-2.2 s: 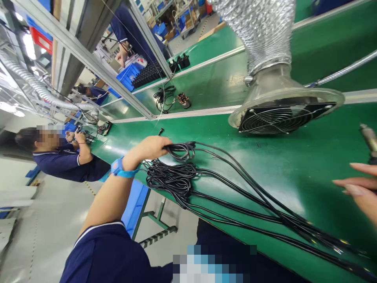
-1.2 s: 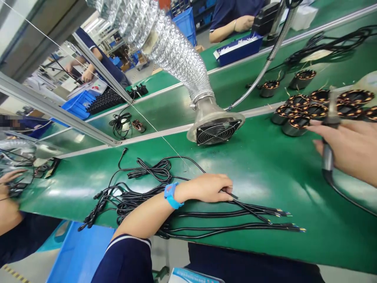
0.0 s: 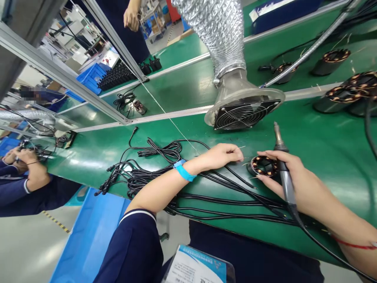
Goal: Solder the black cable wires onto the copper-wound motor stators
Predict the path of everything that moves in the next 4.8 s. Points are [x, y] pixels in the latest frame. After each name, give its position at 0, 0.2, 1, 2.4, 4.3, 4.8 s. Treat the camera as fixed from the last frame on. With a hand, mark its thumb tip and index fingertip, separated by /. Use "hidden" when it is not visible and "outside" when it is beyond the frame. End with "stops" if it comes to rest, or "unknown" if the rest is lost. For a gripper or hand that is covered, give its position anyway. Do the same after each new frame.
soldering iron: [284, 169] [277, 171] [291, 165] [309, 170] hidden [304, 185]
copper-wound motor stator: [263, 167] [260, 170] [272, 163] stops
left hand: [245, 157]/[241, 161] [255, 152]/[249, 161] [255, 167]/[249, 169] [268, 165]/[252, 174] [255, 155]/[251, 159] [256, 154]/[252, 159]
right hand: [258, 174]/[261, 153] [255, 176]/[255, 156] [262, 170]/[271, 148] [267, 170]/[283, 148] unknown

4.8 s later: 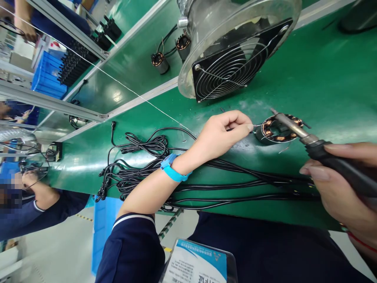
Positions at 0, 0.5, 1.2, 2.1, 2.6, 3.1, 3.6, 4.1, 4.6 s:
soldering iron: [327, 156] [346, 120] [310, 135] [343, 178] [343, 175] [356, 148] [314, 148] [321, 146] [306, 145]
left hand: [255, 125]/[249, 132] [256, 124]/[250, 130] [258, 135]/[250, 139] [259, 141]/[252, 146] [259, 140]/[251, 145] [260, 139]/[253, 143] [259, 139]/[255, 144] [272, 146]/[272, 147] [255, 142]/[255, 146]
right hand: [304, 168]/[309, 149] [283, 135]/[293, 96] [262, 139]/[282, 100] [325, 178]/[323, 174] [332, 184]/[331, 176] [319, 156]/[340, 111] [276, 144]/[282, 116] [274, 142]/[282, 112] [281, 144]/[269, 121]

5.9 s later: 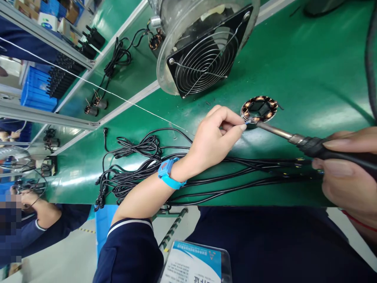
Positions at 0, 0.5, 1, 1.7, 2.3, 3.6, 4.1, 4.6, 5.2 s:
soldering iron: hidden [327, 150] [304, 136] [279, 120] [283, 120] hidden hidden hidden [298, 139]
copper-wound motor stator: [259, 111] [259, 111] [258, 115] [257, 119] [258, 122] [153, 99] stops
copper-wound motor stator: hidden hidden hidden hidden hidden hidden outside [301, 41] [242, 144]
bundled black power cable: [143, 146] [144, 146] [143, 147] [134, 148] [138, 147] [145, 148] [138, 149] stops
left hand: [243, 125]/[240, 127] [243, 124]/[239, 126] [245, 123]/[238, 126] [229, 115]/[223, 125] [245, 123]/[233, 129] [143, 117]/[149, 112] [129, 106]/[137, 119] [220, 139]/[208, 159] [222, 119]/[225, 116]

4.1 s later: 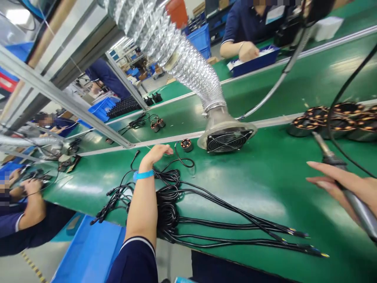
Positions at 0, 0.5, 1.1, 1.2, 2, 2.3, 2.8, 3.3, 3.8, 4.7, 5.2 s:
soldering iron: hidden hidden [284, 206] [283, 202] [280, 193] [279, 192] [279, 194] [294, 190] [308, 165] [319, 194] [298, 200]
copper-wound motor stator: [302, 127] [281, 154] [248, 197] [247, 197] [259, 191] [259, 191] [259, 191] [262, 186] stops
bundled black power cable: [167, 193] [167, 193] [167, 193] [167, 193] [167, 193] [167, 193] [167, 193] [157, 193] [157, 193] [158, 192] [160, 193]
left hand: [172, 145]/[173, 154] [234, 190]/[222, 202] [235, 177]/[238, 175] [236, 180]/[236, 184] [239, 192]/[238, 195] [249, 196]/[247, 199] [242, 193]/[240, 198] [245, 218]/[246, 214] [243, 188]/[243, 191] [246, 199]/[244, 208] [256, 193]/[256, 209]

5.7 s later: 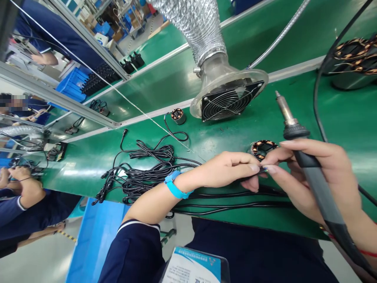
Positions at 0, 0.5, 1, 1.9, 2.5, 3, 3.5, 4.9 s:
soldering iron: [309, 164] [307, 169] [305, 173] [300, 174] [301, 173] [292, 179] [283, 183] [317, 156]
bundled black power cable: [150, 173] [152, 171] [155, 170] [156, 170] [157, 169] [157, 169] [156, 169] [154, 172]
left hand: [270, 169]/[256, 179] [243, 146]/[238, 151] stops

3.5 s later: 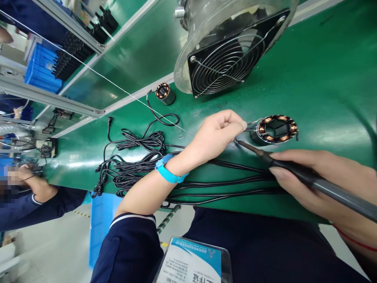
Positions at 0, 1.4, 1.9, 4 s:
soldering iron: [297, 171] [365, 134] [310, 141] hidden
left hand: [247, 123]/[239, 130] [247, 126]/[241, 133] [246, 128]/[243, 131] [250, 133]/[247, 138]
right hand: [274, 166]/[272, 156] [312, 135]/[318, 98] [263, 133]/[273, 105] unknown

